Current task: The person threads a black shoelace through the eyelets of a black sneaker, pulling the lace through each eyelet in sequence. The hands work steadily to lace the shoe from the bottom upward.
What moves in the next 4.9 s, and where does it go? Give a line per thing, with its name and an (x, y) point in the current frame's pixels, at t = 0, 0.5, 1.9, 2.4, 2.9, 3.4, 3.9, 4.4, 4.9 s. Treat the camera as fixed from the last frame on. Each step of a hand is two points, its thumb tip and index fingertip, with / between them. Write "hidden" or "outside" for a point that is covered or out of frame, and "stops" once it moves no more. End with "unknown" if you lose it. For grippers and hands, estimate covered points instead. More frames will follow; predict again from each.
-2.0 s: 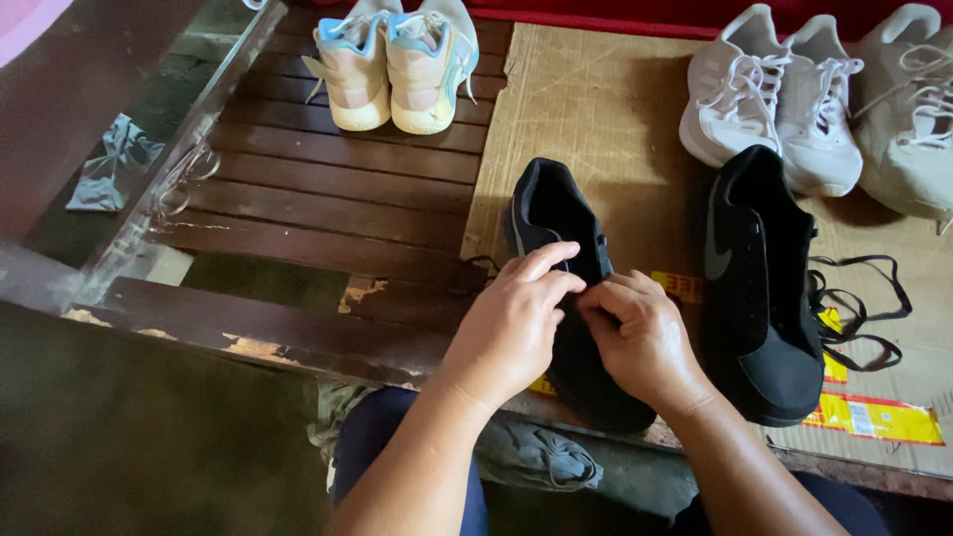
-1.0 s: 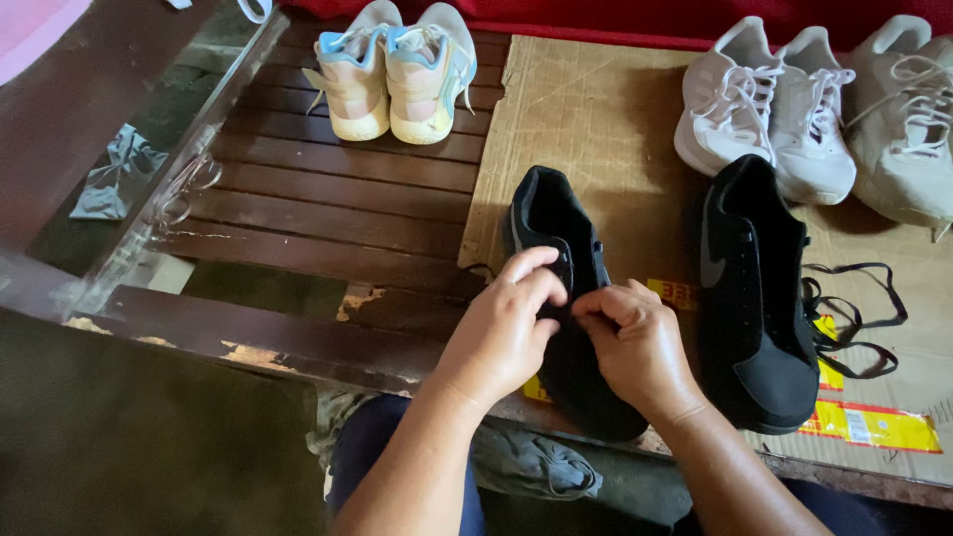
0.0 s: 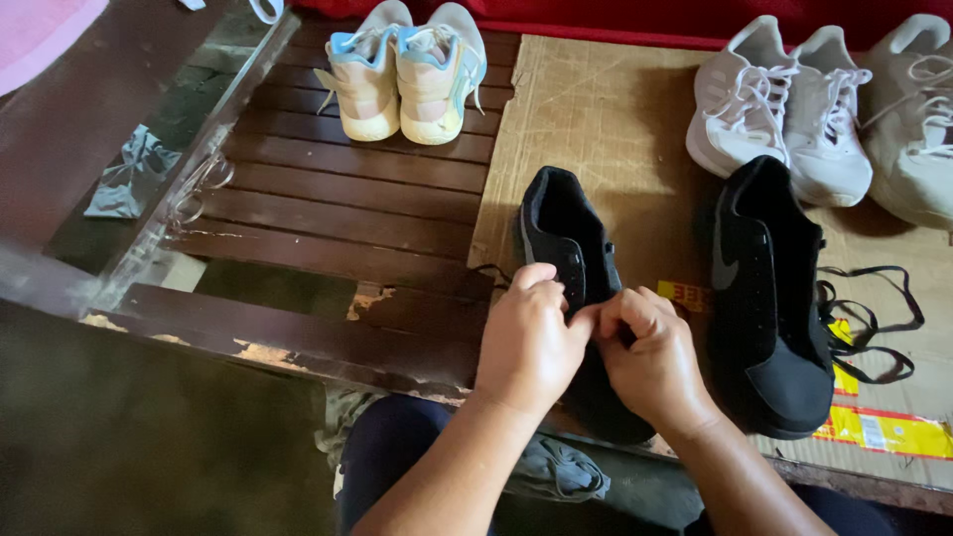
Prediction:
black sneaker: (582, 302) (592, 312) (601, 338) stops
black shoelace: (488, 278) (491, 272) (521, 268) stops
left hand: (588, 313)/(562, 309) (573, 286)/(567, 285) (556, 308)/(550, 308) (556, 307)/(551, 307) (559, 307)/(556, 305) stops
right hand: (600, 331)/(609, 331) (611, 340)/(609, 318) (617, 351)/(619, 342) (586, 321)/(588, 320) stops

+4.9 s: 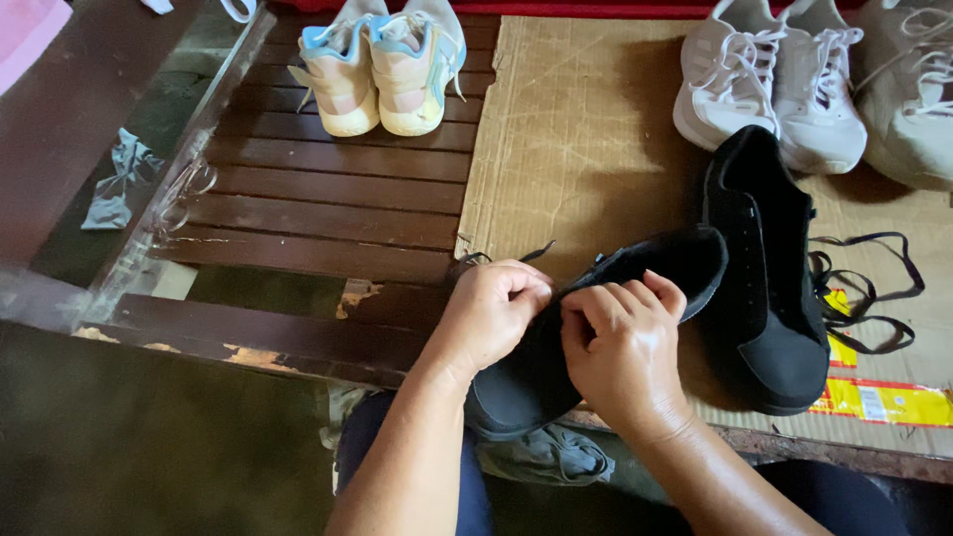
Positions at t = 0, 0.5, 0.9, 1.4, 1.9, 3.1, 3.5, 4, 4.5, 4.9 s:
black sneaker: (585, 331) (584, 326) (587, 327) (597, 333) (587, 323) (590, 328) (592, 327) (588, 327) (586, 325) (597, 315)
black shoelace: (503, 262) (520, 257) (585, 282) (626, 288) (509, 197) (512, 264) (514, 265) (512, 263) (520, 276) (591, 321)
left hand: (546, 292)/(546, 291) (475, 211)/(477, 213) (557, 264)/(557, 265) (583, 314)/(595, 295) (481, 219)/(501, 217) (506, 301)/(522, 300) (543, 291)/(521, 306) (536, 310)/(530, 309) (490, 262)/(520, 272) (581, 319)/(562, 328)
right hand: (570, 313)/(573, 314) (583, 313)/(588, 301) (552, 332)/(555, 299) (769, 279)/(755, 266) (684, 265)/(680, 194) (612, 323)/(609, 293) (609, 323)/(607, 293) (610, 325)/(608, 295) (606, 323)/(604, 296) (599, 341)/(589, 330)

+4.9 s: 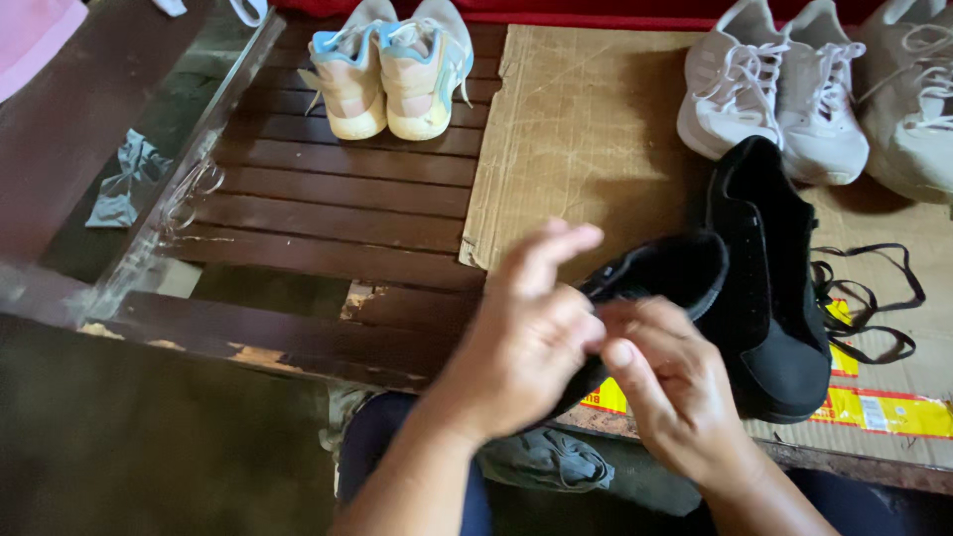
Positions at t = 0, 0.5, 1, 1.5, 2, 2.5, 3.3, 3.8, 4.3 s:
black shoelace: (599, 331) (645, 343) (679, 307) (677, 320) (656, 322) (622, 320) (611, 322) stops
left hand: (590, 328)/(570, 337) (641, 376)/(606, 378) (587, 320)/(573, 326) (648, 357)/(649, 337) (631, 338)/(630, 327) (622, 330)/(622, 318) (625, 340)/(618, 324) (628, 340)/(621, 327) (621, 334)/(619, 321)
right hand: (606, 351)/(596, 339) (692, 317)/(655, 323) (879, 268)/(829, 286) (666, 339)/(637, 318) (649, 335)/(642, 319) (635, 335)/(631, 330) (639, 326)/(618, 319) (634, 328)/(619, 312) (628, 326)/(613, 307)

